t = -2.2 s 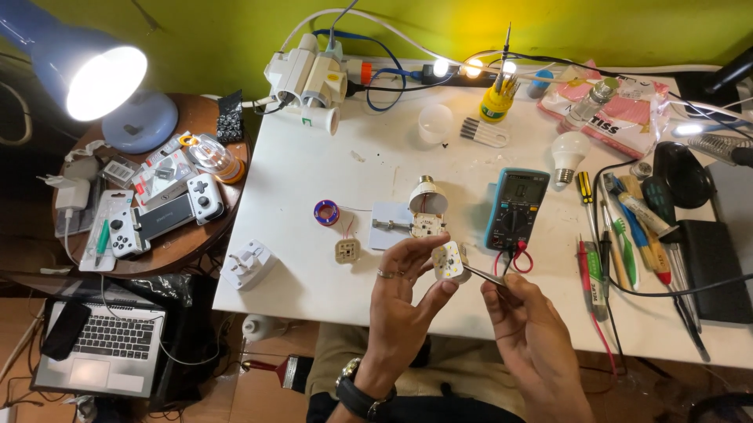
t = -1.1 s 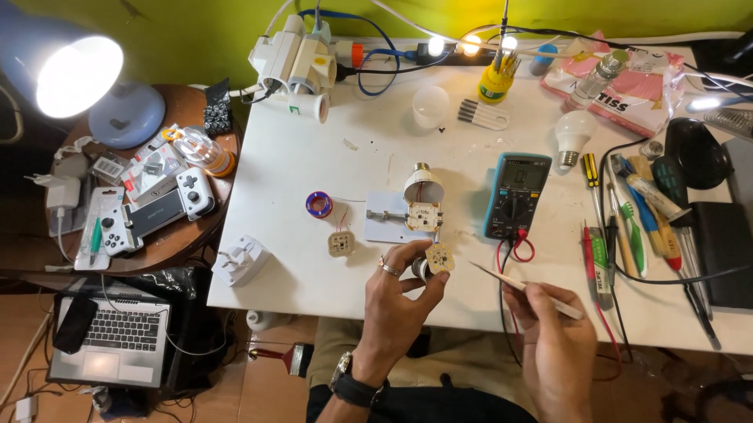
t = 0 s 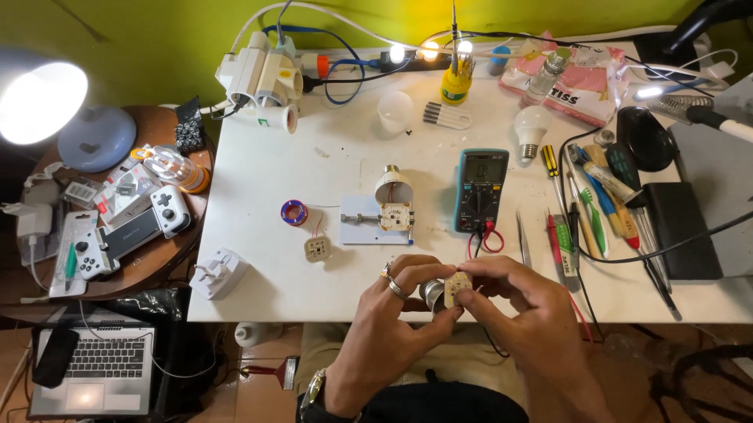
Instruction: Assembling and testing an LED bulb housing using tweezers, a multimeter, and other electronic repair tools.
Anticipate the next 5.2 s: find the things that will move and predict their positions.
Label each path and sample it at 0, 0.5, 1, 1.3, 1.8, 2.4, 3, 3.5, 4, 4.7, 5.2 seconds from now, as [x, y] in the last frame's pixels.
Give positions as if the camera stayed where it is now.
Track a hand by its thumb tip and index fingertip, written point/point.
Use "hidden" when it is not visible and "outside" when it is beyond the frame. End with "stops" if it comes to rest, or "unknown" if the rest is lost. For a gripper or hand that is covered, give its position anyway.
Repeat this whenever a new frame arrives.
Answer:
LED bulb base with wired circuit board: [446, 291] [432, 295] [427, 300] [419, 284] [410, 274] [407, 271] [390, 266] [390, 269] [387, 268] [391, 258] [396, 260]
left hand: [452, 309]/[455, 272] [443, 312]/[446, 278] [434, 316]/[440, 282] [424, 300]/[427, 263] [412, 295]/[411, 248] [415, 290]/[406, 247] [392, 285]/[384, 245] [388, 287]/[380, 245] [385, 287]/[378, 244] [393, 272]/[387, 239] [401, 277]/[391, 236]
right hand: [463, 293]/[461, 270] [453, 288]/[451, 279] [446, 292]/[453, 293] [439, 276]/[434, 269] [428, 266]/[423, 260] [426, 262]/[419, 257] [403, 277]/[402, 253] [395, 293]/[401, 246] [395, 277]/[394, 248] [400, 281]/[409, 238] [482, 254]/[489, 223]

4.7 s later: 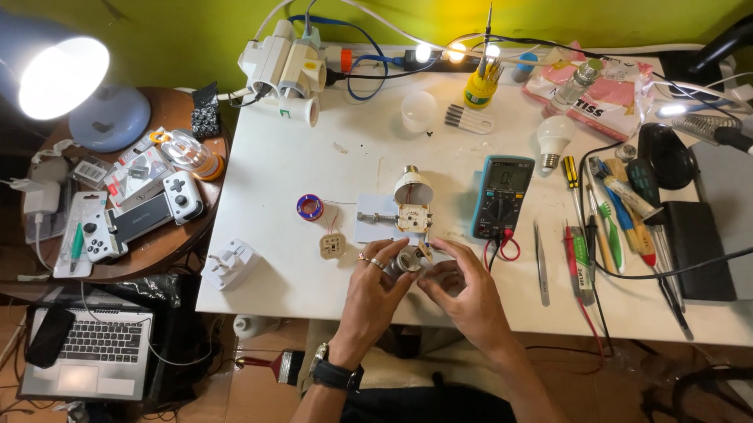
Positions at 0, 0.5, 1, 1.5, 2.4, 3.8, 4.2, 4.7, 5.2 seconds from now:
left hand: [412, 273]/[407, 239] [417, 278]/[411, 236] [338, 157]/[343, 142] [297, 78]/[301, 62] [302, 76]/[296, 62] [382, 73]/[389, 60] [406, 208]/[410, 187] [406, 279]/[398, 245] [416, 275]/[418, 245]
right hand: [419, 282]/[430, 240] [507, 260]/[515, 230] [409, 116]/[401, 107] [346, 84]/[346, 75] [342, 80]/[339, 72] [476, 110]/[485, 89] [687, 189]/[694, 186] [583, 254]/[573, 244] [537, 253]/[538, 237]

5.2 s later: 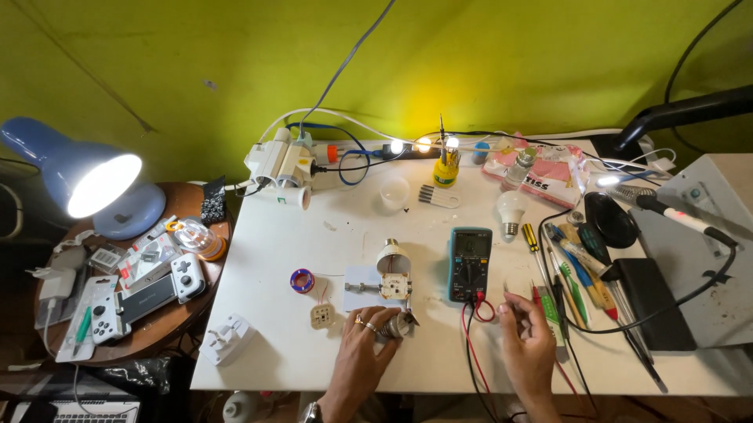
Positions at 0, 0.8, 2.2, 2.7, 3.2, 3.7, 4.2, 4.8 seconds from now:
white and black soldering iron: [673, 214] [679, 216] [638, 170] [627, 170] [635, 170] [641, 167] [648, 176] [650, 179]
left hand: [398, 340]/[398, 311] [403, 319]/[398, 301] [548, 284]/[536, 277] [545, 290]/[539, 284] [549, 278]/[541, 253] [546, 289]/[538, 291] [549, 282]/[541, 256] [550, 282]/[541, 258]
right hand: [503, 312]/[504, 297] [661, 207]/[670, 199] [618, 169]/[620, 182] [611, 171]/[613, 186] [616, 172]/[622, 183] [620, 168]/[624, 180] [627, 175]/[623, 189] [627, 179]/[626, 190]

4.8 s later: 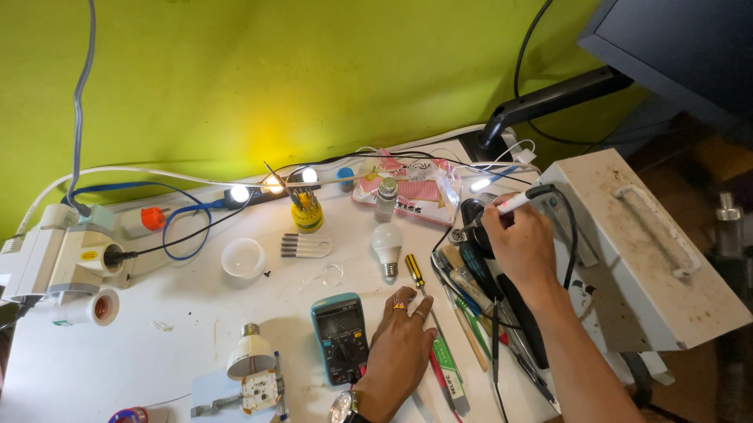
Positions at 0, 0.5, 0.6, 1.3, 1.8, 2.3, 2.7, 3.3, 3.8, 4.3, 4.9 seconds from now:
white and black soldering iron: [512, 203] [517, 202] [517, 202] [642, 259] [486, 324] [326, 375] [302, 392] [403, 399] [428, 414] [419, 421] outside
thin wooden-handled brush: [471, 337] [471, 337] [471, 337] [471, 337] [471, 337] [471, 337] [471, 337] hidden hidden hidden outside
left hand: [439, 329]/[427, 300] [436, 328]/[426, 296] [437, 327]/[428, 296] [436, 331]/[426, 295] [443, 333]/[463, 331] [301, 369]/[327, 341] [286, 379]/[320, 342] [404, 397]/[427, 399] outside/[452, 418] outside outside
right hand: [490, 208]/[492, 216] [496, 209]/[496, 214] [496, 209]/[496, 216] [629, 251]/[625, 255] [510, 341]/[492, 291] outside/[336, 390] [494, 347]/[486, 339] [480, 324]/[479, 317] [479, 328]/[470, 319] [486, 344]/[484, 339] outside

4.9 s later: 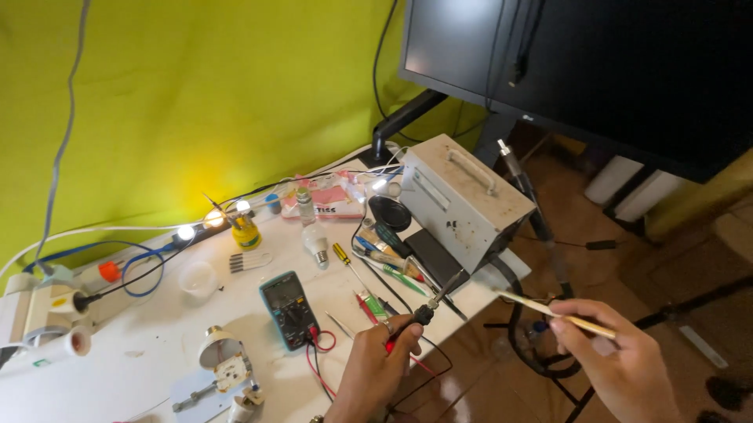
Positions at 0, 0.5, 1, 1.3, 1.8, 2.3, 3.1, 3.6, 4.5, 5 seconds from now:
white and black soldering iron: [409, 325] [455, 344] [457, 351] [456, 349] [452, 346] [448, 345] [446, 347] [432, 345] [372, 320] [339, 313]
thin wooden-handled brush: [555, 313] [601, 348] [569, 337] [578, 319] [601, 321] [561, 338] [605, 309] [583, 341] [476, 296] [403, 295]
left hand: [416, 326]/[424, 332] [456, 349]/[447, 342] [457, 360]/[450, 350] [453, 357]/[449, 350] [440, 347]/[444, 355] [427, 341]/[435, 369] [435, 351]/[433, 357] [436, 358]/[420, 344] [369, 314]/[378, 313] [347, 315]/[342, 296]
right hand: [560, 318]/[550, 315] [610, 357]/[601, 348] [586, 349]/[574, 339] [589, 324]/[586, 318] [612, 330]/[614, 317] [590, 355]/[575, 340] [619, 316]/[617, 306] [599, 351]/[593, 341] [480, 304]/[470, 300] [401, 303]/[393, 283]

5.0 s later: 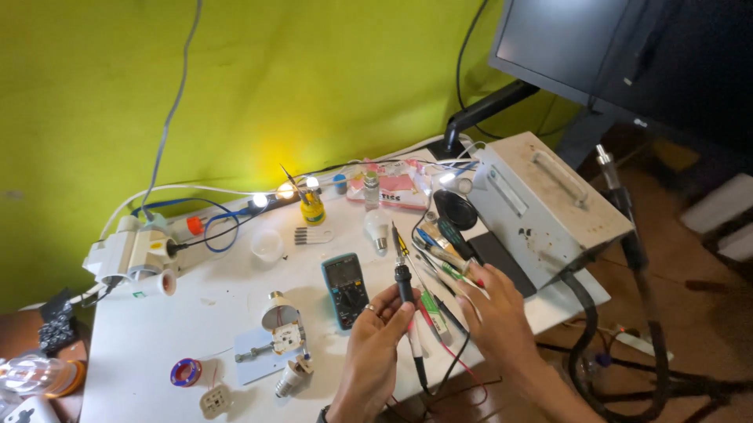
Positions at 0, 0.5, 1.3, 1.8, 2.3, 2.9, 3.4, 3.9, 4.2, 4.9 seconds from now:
white and black soldering iron: [407, 303] [442, 277] [501, 188] [479, 188] stops
square LED board with red wires: [215, 402] [215, 402] [215, 402] [215, 402] [215, 402] [215, 402] [220, 397] [225, 392] stops
left hand: [409, 306]/[403, 285] [451, 268]/[434, 257] [338, 360]/[349, 357] [277, 385]/[268, 366] [297, 387]/[279, 361] [262, 384]/[248, 367] [227, 405]/[206, 375] [220, 406]/[215, 382] [217, 401]/[211, 383] [212, 400]/[213, 380]

